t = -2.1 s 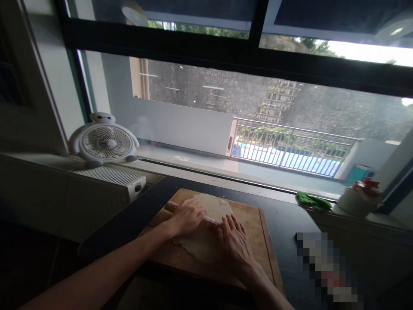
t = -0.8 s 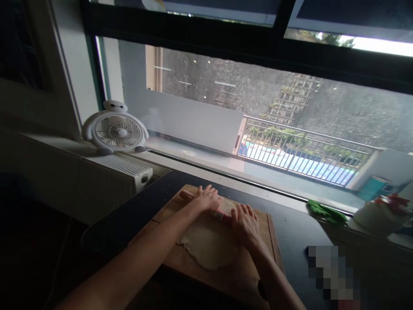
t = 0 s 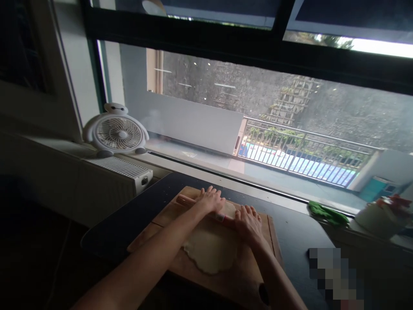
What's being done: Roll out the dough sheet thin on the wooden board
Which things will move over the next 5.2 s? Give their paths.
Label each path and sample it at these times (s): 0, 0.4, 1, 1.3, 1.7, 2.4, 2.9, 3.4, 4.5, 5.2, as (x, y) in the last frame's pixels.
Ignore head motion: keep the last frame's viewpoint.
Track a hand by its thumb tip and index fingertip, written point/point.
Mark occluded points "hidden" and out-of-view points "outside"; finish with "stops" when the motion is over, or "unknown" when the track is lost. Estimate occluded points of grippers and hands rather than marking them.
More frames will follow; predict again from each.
wooden rolling pin: (210, 214) (205, 231) (213, 221) (207, 230) (213, 211) (208, 215) (205, 225) (210, 208) (243, 198) (243, 200)
pale dough sheet: (212, 238) (212, 238) (212, 238) (212, 238) (212, 238) (212, 238) (212, 238) (212, 238) (211, 230) (202, 222)
left hand: (226, 198)/(221, 195) (214, 227)/(217, 213) (226, 211)/(224, 203) (216, 224)/(217, 212) (232, 200)/(227, 193) (225, 206)/(223, 198) (218, 224)/(218, 211) (221, 191)/(223, 189) (214, 199)/(209, 201) (192, 199)/(189, 202)
right hand: (240, 211)/(241, 208) (228, 267)/(233, 241) (237, 241)/(239, 227) (229, 260)/(233, 236) (245, 215)/(245, 211) (240, 216)/(242, 210) (234, 246)/(239, 227) (239, 196)/(239, 196) (257, 217)/(254, 215) (256, 217)/(254, 215)

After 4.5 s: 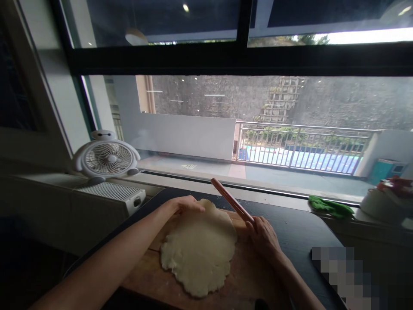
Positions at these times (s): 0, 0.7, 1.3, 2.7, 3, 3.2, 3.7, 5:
wooden rolling pin: (235, 204) (235, 206) (203, 223) (193, 235) (200, 223) (194, 231) (199, 223) (197, 235)
pale dough sheet: (200, 246) (190, 239) (197, 253) stops
left hand: (204, 211)/(201, 213) (181, 214)/(178, 219) (204, 204)/(204, 206) (202, 232)/(206, 226) (218, 210)/(216, 206) (208, 228)/(208, 217) (219, 211)/(216, 206) (209, 229)/(211, 220)
right hand: (250, 223)/(249, 221) (250, 223)/(249, 221) (225, 217)/(229, 225) (217, 245)/(218, 234) (227, 213)/(231, 214) (220, 239)/(224, 228) (227, 215)/(230, 216) (285, 254)/(277, 232)

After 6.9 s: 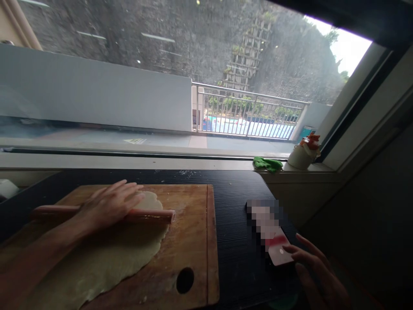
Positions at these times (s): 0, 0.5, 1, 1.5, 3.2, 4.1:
wooden rolling pin: hidden (103, 217) (108, 210) (81, 231) (114, 201) (115, 212)
right hand: (300, 269)/(291, 254) (184, 240)/(175, 222) (155, 191)/(161, 191) (132, 228)/(140, 213) (169, 184)/(171, 181) (160, 198)/(162, 191)

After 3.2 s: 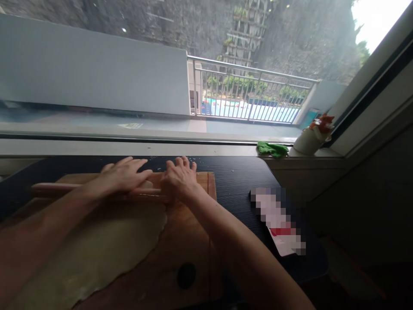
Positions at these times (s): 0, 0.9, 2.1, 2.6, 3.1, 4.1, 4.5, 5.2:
wooden rolling pin: (103, 192) (106, 204) hidden (88, 239) (90, 208) (36, 259) (101, 213) (50, 257)
left hand: (149, 169)/(144, 162) (136, 185)/(137, 177) unknown
right hand: (165, 172)/(168, 169) (155, 188)/(158, 180) unknown

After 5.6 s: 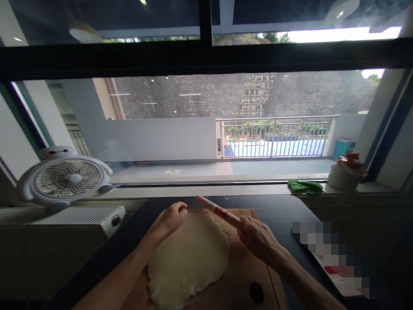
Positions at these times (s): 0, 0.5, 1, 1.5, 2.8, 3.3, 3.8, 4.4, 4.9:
wooden rolling pin: (223, 214) (230, 213) (229, 214) (229, 213) (197, 227) (187, 248) (197, 222) (190, 230) (183, 243)
pale dough sheet: (188, 257) (188, 255) (192, 239) (192, 241) (192, 253) stops
left hand: (183, 210)/(185, 210) (196, 225)/(197, 224) (196, 206)/(197, 208) (179, 229)/(184, 227) (207, 211)/(204, 208) (192, 248)/(197, 230) (207, 203)/(204, 200) (201, 214)/(201, 206) (192, 246)/(197, 228)
right hand: (243, 231)/(241, 232) (247, 230)/(245, 226) (248, 230)/(246, 228) (248, 231)/(246, 229) (222, 217)/(227, 211) (209, 282)/(213, 248) (218, 210)/(224, 205) (215, 220)/(219, 211) (213, 264)/(215, 237)

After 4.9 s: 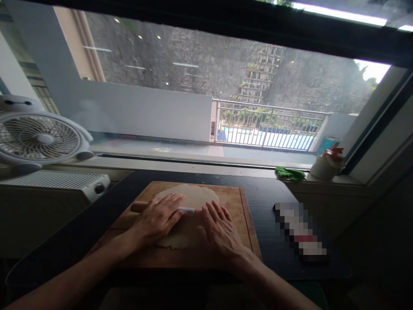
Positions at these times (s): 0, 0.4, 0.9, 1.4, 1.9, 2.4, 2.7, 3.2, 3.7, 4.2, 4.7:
wooden rolling pin: (172, 210) (182, 194) (173, 211) (182, 193) (178, 205) (179, 205) (177, 208) (177, 207) (177, 200) (175, 203) (178, 201)
left hand: (180, 213)/(186, 199) (195, 181)/(194, 177) (179, 213)/(183, 198) (194, 177)/(190, 174) (185, 197)/(183, 186) (187, 200)/(188, 194) (190, 200)/(194, 196) (193, 194)/(193, 188) (198, 181)/(195, 179) (192, 194)/(190, 187) (191, 190)/(191, 186)
right hand: (200, 228)/(203, 207) (208, 183)/(212, 182) (198, 234)/(201, 211) (208, 180)/(213, 178) (205, 207)/(207, 197) (205, 211)/(209, 198) (209, 206)/(208, 203) (208, 206)/(210, 196) (207, 184)/(209, 186) (208, 201)/(208, 193) (209, 191)/(209, 186)

